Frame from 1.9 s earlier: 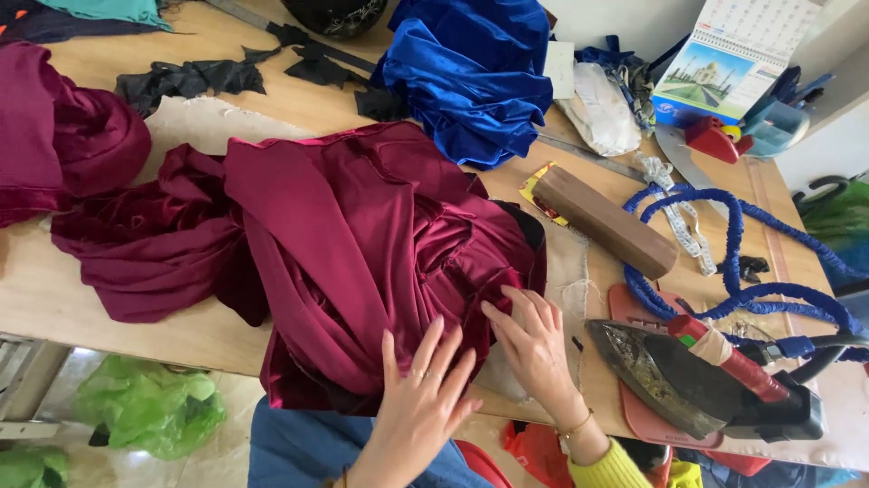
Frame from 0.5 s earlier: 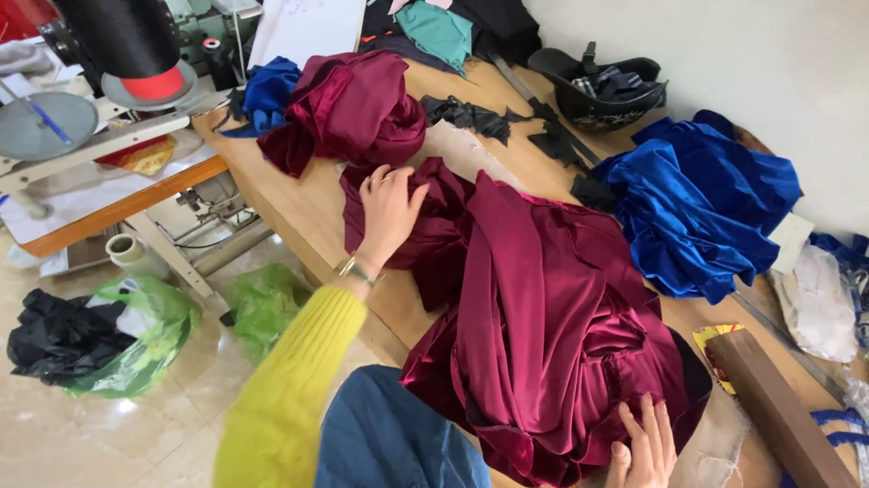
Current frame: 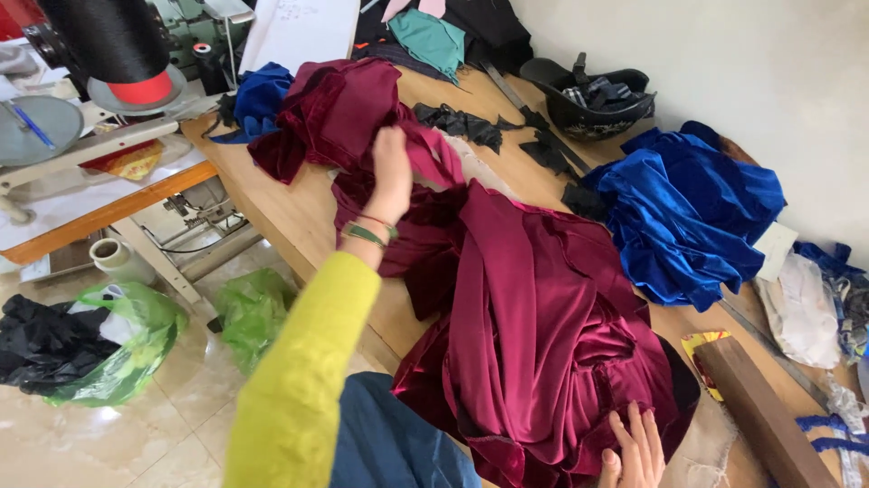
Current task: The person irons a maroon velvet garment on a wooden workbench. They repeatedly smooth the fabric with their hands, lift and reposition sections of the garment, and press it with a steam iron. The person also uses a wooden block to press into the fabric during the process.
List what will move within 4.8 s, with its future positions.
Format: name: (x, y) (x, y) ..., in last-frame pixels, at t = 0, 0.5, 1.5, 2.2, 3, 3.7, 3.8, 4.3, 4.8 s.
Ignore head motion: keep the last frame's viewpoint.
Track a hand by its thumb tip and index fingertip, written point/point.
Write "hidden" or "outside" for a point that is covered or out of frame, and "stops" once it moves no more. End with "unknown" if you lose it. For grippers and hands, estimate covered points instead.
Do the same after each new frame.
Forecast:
maroon velvet garment: (523, 312) (533, 311) (529, 307) (530, 318) (528, 316) (531, 322) (528, 319) (543, 313) (531, 310)
left hand: (400, 132)/(401, 142) (377, 57)/(408, 73) (561, 296)/(592, 282) (504, 204)/(499, 206) (632, 364)/(625, 346) (637, 326)/(623, 322) (646, 315)/(626, 315) (652, 353)/(630, 360) (578, 389)/(592, 372)
right hand: (611, 454)/(614, 419) (610, 449)/(613, 414) (589, 405)/(612, 353) (691, 290)/(693, 341) (685, 433)/(704, 416) (650, 396)/(656, 384) (677, 394)/(676, 387) (655, 446)/(667, 437) (611, 462)/(635, 416)

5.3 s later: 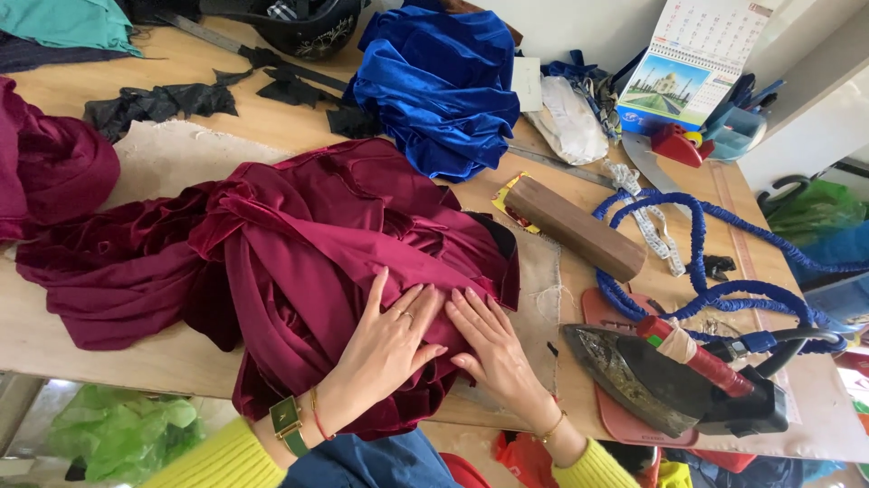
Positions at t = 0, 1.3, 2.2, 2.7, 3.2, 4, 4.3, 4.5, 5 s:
maroon velvet garment: (319, 264) (359, 248) (316, 267) (296, 263) (309, 256) (305, 258) (308, 257) (307, 252) (305, 260)
steam iron with red handle: (672, 377) (662, 370) (537, 341) (513, 330) (546, 358) (515, 334) (514, 330) (511, 328) (507, 327)
left hand: (446, 349)/(447, 296) (449, 365)/(454, 308) (433, 321)/(423, 301) (389, 251)/(379, 242) (401, 341)/(409, 348) (412, 262)/(402, 249) (408, 253)/(403, 250) (415, 260)/(397, 257) (395, 262)/(387, 268)
right hand: (451, 362)/(451, 303) (656, 342)/(659, 341) (512, 324)/(536, 298) (483, 311)/(514, 287) (514, 343)/(547, 322) (486, 322)/(521, 299) (481, 321)/(519, 295) (475, 311)/(512, 286) (473, 304)/(507, 283)

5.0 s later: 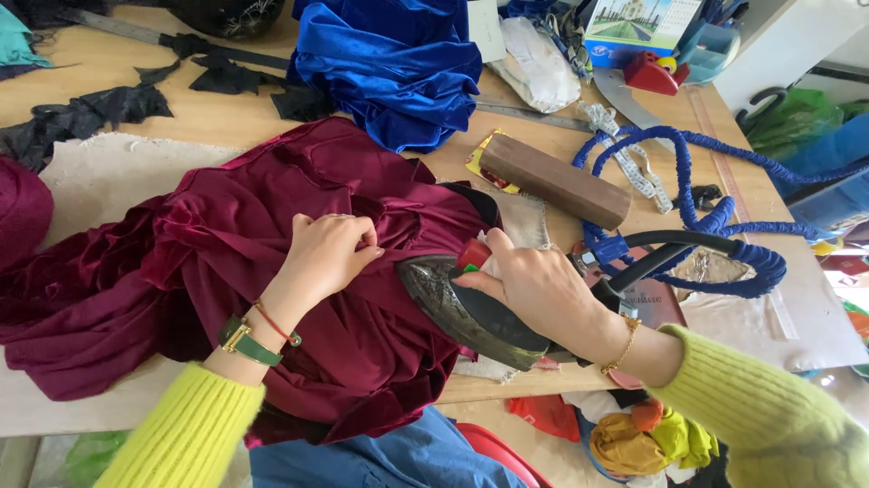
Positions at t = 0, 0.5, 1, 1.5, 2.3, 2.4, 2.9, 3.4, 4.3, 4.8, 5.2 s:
maroon velvet garment: (278, 264) (276, 263) (274, 264) (275, 267) (291, 266) (295, 268) (309, 262) (312, 270) (305, 267) (299, 266) (286, 281)
steam iron with red handle: (500, 305) (502, 305) (501, 309) (506, 309) (665, 338) (671, 334) (671, 331) (681, 354) stops
left hand: (375, 249)/(368, 256) (374, 247)/(370, 254) (375, 246)/(372, 252) (375, 246)/(372, 254) (441, 257)/(427, 246) (446, 261)/(434, 256) (361, 299)/(363, 295) (94, 246)/(58, 219) (435, 357)/(448, 324) (393, 282)/(408, 268) (285, 280)/(305, 273)
right hand: (462, 282)/(494, 253) (465, 276)/(494, 250) (469, 275)/(498, 253) (473, 282)/(500, 252) (653, 290)/(662, 295) (651, 285)/(664, 282) (644, 273)/(661, 247) (465, 346)/(452, 278) (499, 292)/(492, 244) (498, 197)/(474, 181) (377, 132)/(347, 119)

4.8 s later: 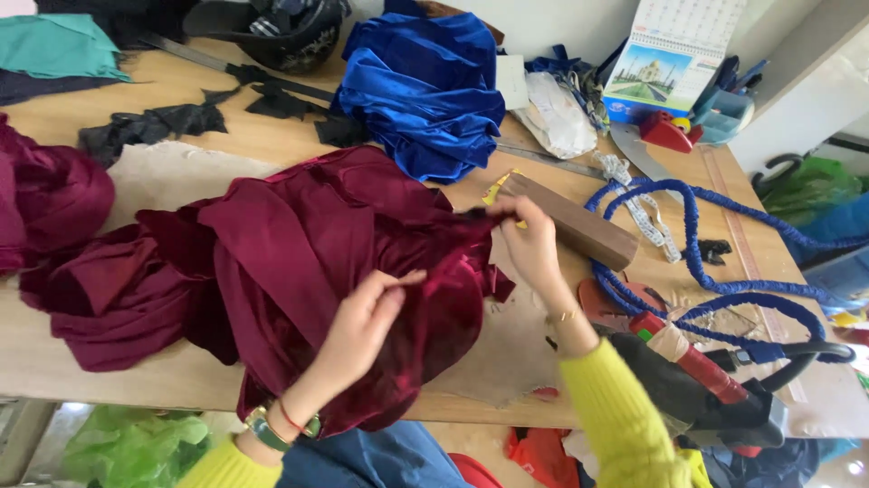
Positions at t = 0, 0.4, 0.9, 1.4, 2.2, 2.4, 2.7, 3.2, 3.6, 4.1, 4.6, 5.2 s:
maroon velvet garment: (319, 271) (306, 282) (289, 293) (282, 284) (288, 291) (292, 292) (297, 293) (288, 295) (286, 298) (304, 230) (301, 255) (311, 261)
left hand: (401, 292)/(416, 282) (304, 283)/(323, 279) (388, 248)/(389, 275) (355, 255)/(391, 251) (358, 279)/(349, 289) (339, 363)/(331, 326) (346, 445)/(325, 434) (337, 432)/(325, 425) (269, 360)/(270, 317) (201, 73)/(205, 71) (342, 251)/(350, 257) (351, 292)/(364, 294)
right hand: (507, 228)/(486, 212) (402, 158)/(378, 145) (265, 247)/(244, 231) (382, 383)/(376, 357) (365, 426)/(352, 414) (423, 320)/(387, 320) (374, 320)/(355, 327) (406, 318)/(417, 300) (427, 282)/(420, 265) (412, 82)/(398, 63) (472, 202)/(468, 200) (489, 251)/(473, 244)

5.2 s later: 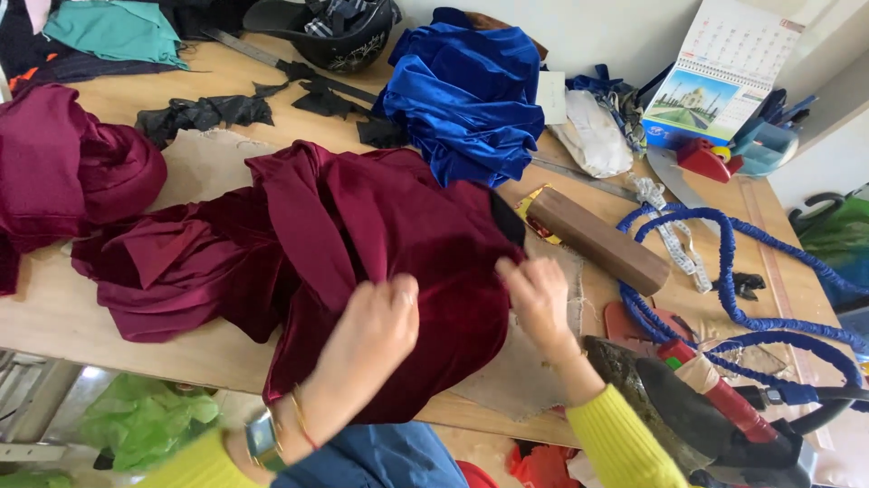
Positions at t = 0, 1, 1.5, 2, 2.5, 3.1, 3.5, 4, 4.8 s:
maroon velvet garment: (346, 264) (342, 257) (370, 251) (343, 258) (344, 262) (344, 262) (346, 264) (347, 268) (351, 270)
left hand: (385, 299)/(396, 302) (398, 305)/(392, 307) (345, 130)/(351, 137) (383, 284)/(394, 281) (375, 337)/(387, 335) (449, 374)/(432, 342) (432, 388)/(413, 320) (340, 393)/(354, 373) (424, 423)/(417, 334)
right hand: (520, 269)/(505, 261) (525, 284)/(518, 270) (528, 153)/(533, 137) (540, 279)/(526, 246) (543, 312)/(530, 282) (507, 329)/(510, 298) (446, 349)/(445, 291) (411, 368)/(397, 310) (433, 358)/(433, 291)

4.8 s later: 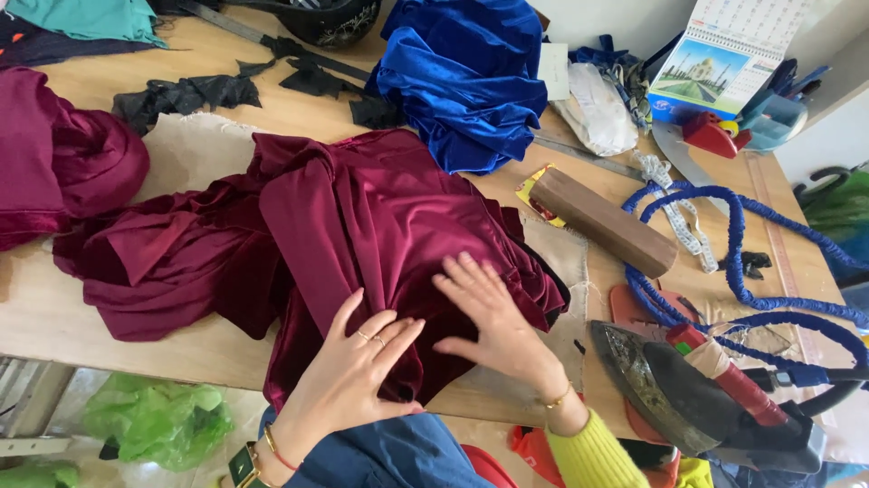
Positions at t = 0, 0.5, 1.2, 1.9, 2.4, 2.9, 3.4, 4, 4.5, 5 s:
maroon velvet garment: (346, 258) (343, 249) (330, 262) (339, 264) (299, 286) (317, 268) (335, 273) (347, 262) (347, 262) (353, 271)
left hand: (428, 412)/(418, 322) (434, 404)/(412, 324) (411, 336)/(399, 310) (102, 243)/(101, 257) outside (473, 306)/(473, 277) (340, 240)/(340, 241) (374, 287)/(361, 269) (358, 271)/(355, 270) (358, 343)/(355, 348)
right hand: (436, 345)/(433, 277) (478, 370)/(480, 340) (418, 354)/(416, 294) (431, 344)/(428, 289) (429, 343)/(423, 291) (423, 308)/(438, 270) (603, 237)/(575, 232) (582, 276)/(575, 265) (490, 262)/(492, 246) (548, 343)/(552, 349)

